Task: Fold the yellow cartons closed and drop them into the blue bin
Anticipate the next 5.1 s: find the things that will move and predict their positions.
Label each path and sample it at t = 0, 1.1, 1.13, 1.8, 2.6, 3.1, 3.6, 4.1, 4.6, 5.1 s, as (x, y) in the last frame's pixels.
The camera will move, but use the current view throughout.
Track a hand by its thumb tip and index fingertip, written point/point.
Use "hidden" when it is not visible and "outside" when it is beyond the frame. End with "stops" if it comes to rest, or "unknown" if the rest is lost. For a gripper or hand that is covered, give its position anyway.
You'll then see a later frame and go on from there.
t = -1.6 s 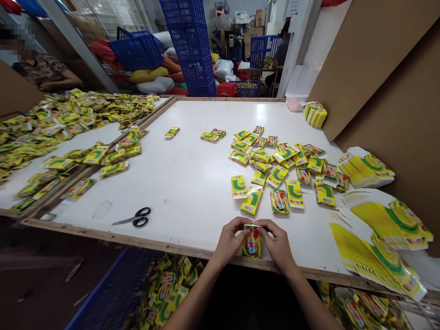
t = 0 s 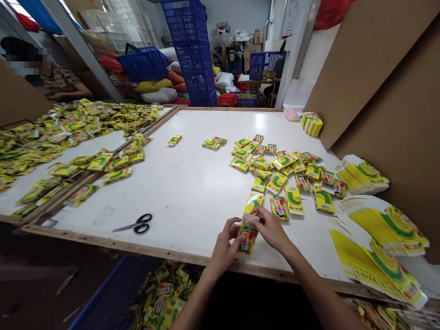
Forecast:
yellow carton: (247, 237) (246, 244) (246, 245) (236, 244) hidden hidden hidden hidden hidden hidden
yellow carton: (254, 204) (254, 204) (254, 204) (254, 204) (246, 214) (256, 243) (253, 245) (254, 245) (255, 245) (214, 256)
left hand: (245, 234)/(241, 221) (246, 229)/(247, 228) (246, 228)/(247, 228) (235, 234)/(233, 224) (236, 228)/(230, 216) (256, 238)/(250, 223) (253, 236)/(253, 224) (254, 230)/(254, 230) (254, 229)/(255, 231) (216, 239)/(218, 234)
right hand: (251, 220)/(251, 220) (249, 229)/(249, 228) (249, 229)/(249, 228) (252, 225)/(249, 220) (247, 224)/(250, 212) (264, 236)/(263, 226) (260, 232)/(256, 224) (258, 230)/(257, 230) (260, 231)/(259, 233) (274, 215)/(278, 208)

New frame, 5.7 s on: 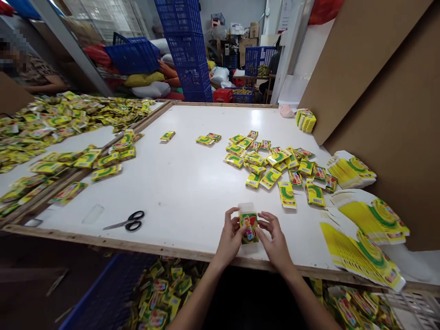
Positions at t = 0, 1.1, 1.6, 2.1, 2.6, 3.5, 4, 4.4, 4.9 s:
yellow carton: (248, 225) (250, 240) (196, 259) hidden hidden hidden hidden hidden hidden
yellow carton: (167, 137) (167, 137) (167, 137) (167, 137) (167, 137) (187, 143) (212, 157) (257, 224) (259, 243)
yellow carton: (205, 140) (205, 140) (205, 140) (205, 140) (218, 144) (203, 179) stops
yellow carton: (214, 137) (214, 137) (214, 137) (214, 137) (221, 140) (215, 180) stops
yellow carton: (287, 194) (287, 194) (287, 194) (287, 194) hidden hidden (304, 207) (308, 213) (308, 213)
left hand: (248, 227)/(240, 212) (250, 225)/(251, 225) (197, 247)/(203, 247) (193, 165)/(194, 161) (221, 145)/(221, 138) (188, 148)/(186, 144) (210, 161)/(211, 158) (255, 218)/(250, 206) (256, 234)/(258, 229)
right hand: (256, 231)/(259, 217) (254, 223)/(252, 226) (257, 217)/(253, 215) (243, 145)/(245, 142) (240, 144)/(242, 137) (245, 161)/(241, 158) (258, 186)/(255, 176) (259, 229)/(265, 221) (264, 233)/(260, 230)

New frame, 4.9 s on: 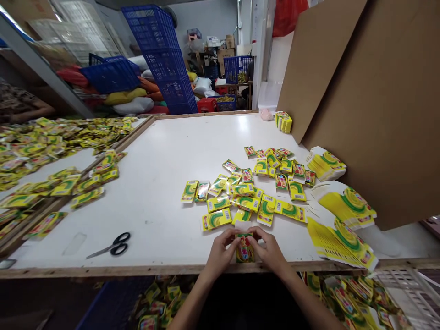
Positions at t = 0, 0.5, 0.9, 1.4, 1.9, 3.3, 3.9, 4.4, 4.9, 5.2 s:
yellow carton: (245, 248) (246, 249) (247, 249) (187, 273) hidden hidden hidden hidden hidden hidden
yellow carton: (217, 219) (217, 219) (217, 219) (217, 219) (226, 238) (228, 247) (182, 265) hidden hidden hidden
yellow carton: (245, 203) (245, 203) (245, 203) (245, 203) (245, 203) (245, 203) (242, 205) (227, 232) (212, 250) (213, 250)
left hand: (241, 240)/(244, 235) (245, 235)/(246, 233) (247, 235)/(248, 233) (191, 251)/(193, 242) (203, 236)/(194, 229) (226, 233)/(226, 231) (183, 249)/(186, 244) (221, 236)/(213, 224) (208, 244)/(213, 238) (209, 240)/(210, 232)
right hand: (249, 238)/(246, 235) (249, 235)/(247, 235) (250, 234)/(249, 235) (235, 226)/(233, 224) (221, 228)/(220, 223) (230, 232)/(229, 231) (243, 213)/(244, 203) (232, 227)/(234, 221) (217, 243)/(211, 241) (218, 237)/(215, 232)

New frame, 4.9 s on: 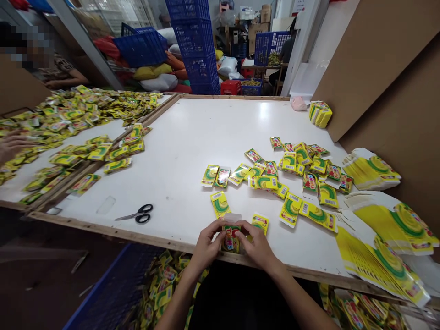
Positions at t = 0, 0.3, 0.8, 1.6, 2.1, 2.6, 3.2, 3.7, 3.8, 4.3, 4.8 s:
yellow carton: (260, 225) (260, 225) (260, 225) (251, 234) (246, 221) (249, 238) (249, 240) (249, 239) (249, 239) (244, 241) hidden
left hand: (227, 230)/(232, 226) (229, 227)/(230, 218) (233, 222)/(232, 221) (212, 240)/(207, 223) (253, 231)/(250, 218) (250, 231)/(249, 226) (250, 226)/(251, 222) (250, 225)/(250, 222) (251, 224)/(250, 223) (238, 230)/(243, 228) (207, 232)/(205, 217)
right hand: (236, 232)/(231, 227) (238, 225)/(235, 220) (236, 222)/(234, 224) (257, 215)/(257, 210) (252, 226)/(250, 222) (256, 227)/(253, 225) (254, 227)/(252, 225) (254, 223)/(253, 224) (253, 221)/(253, 224) (254, 224)/(251, 223) (229, 212)/(222, 213)

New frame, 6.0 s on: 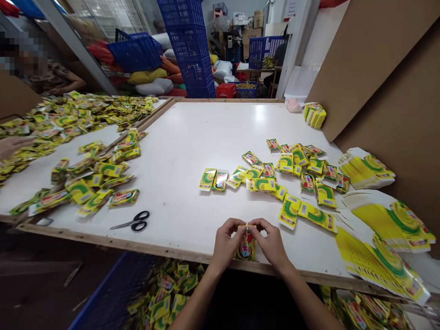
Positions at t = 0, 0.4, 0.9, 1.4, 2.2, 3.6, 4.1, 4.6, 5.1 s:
yellow carton: (289, 211) (289, 211) (289, 211) (289, 211) (289, 211) (289, 211) (289, 211) (267, 242) (255, 244)
yellow carton: (261, 184) (261, 184) (262, 186) (246, 241) (245, 244) (246, 243) (213, 242) hidden hidden
left hand: (247, 227)/(247, 227) (244, 232)/(247, 230) (194, 239)/(193, 231) (245, 236)/(243, 225) (248, 228)/(247, 226) (247, 237)/(247, 232) (210, 233)/(211, 227) (232, 242)/(228, 222) (256, 235)/(257, 232)
right hand: (250, 226)/(248, 227) (253, 228)/(249, 229) (256, 192)/(252, 187) (252, 233)/(249, 229) (251, 227)/(249, 227) (254, 238)/(252, 237) (274, 227)/(268, 217) (277, 221)/(275, 221) (262, 233)/(260, 233)

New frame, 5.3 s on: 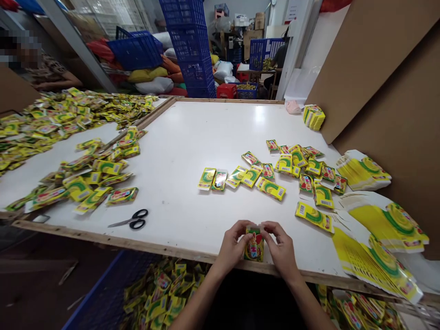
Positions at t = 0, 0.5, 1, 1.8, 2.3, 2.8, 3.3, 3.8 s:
yellow carton: (254, 245) (255, 244) (220, 245) (184, 241) stops
yellow carton: (272, 189) (272, 189) (272, 189) (248, 238) (245, 241) (246, 243) (248, 242) (229, 238)
left hand: (254, 235)/(256, 225) (255, 231)/(257, 230) (219, 232)/(223, 227) (248, 232)/(242, 218) (245, 234)/(245, 227) (246, 230)/(248, 228) (248, 225)/(248, 226) (228, 225)/(231, 220)
right hand: (263, 231)/(260, 228) (261, 230)/(260, 231) (270, 209)/(271, 202) (255, 231)/(253, 222) (253, 228)/(250, 221) (252, 232)/(247, 228) (253, 225)/(252, 228) (255, 232)/(252, 225)

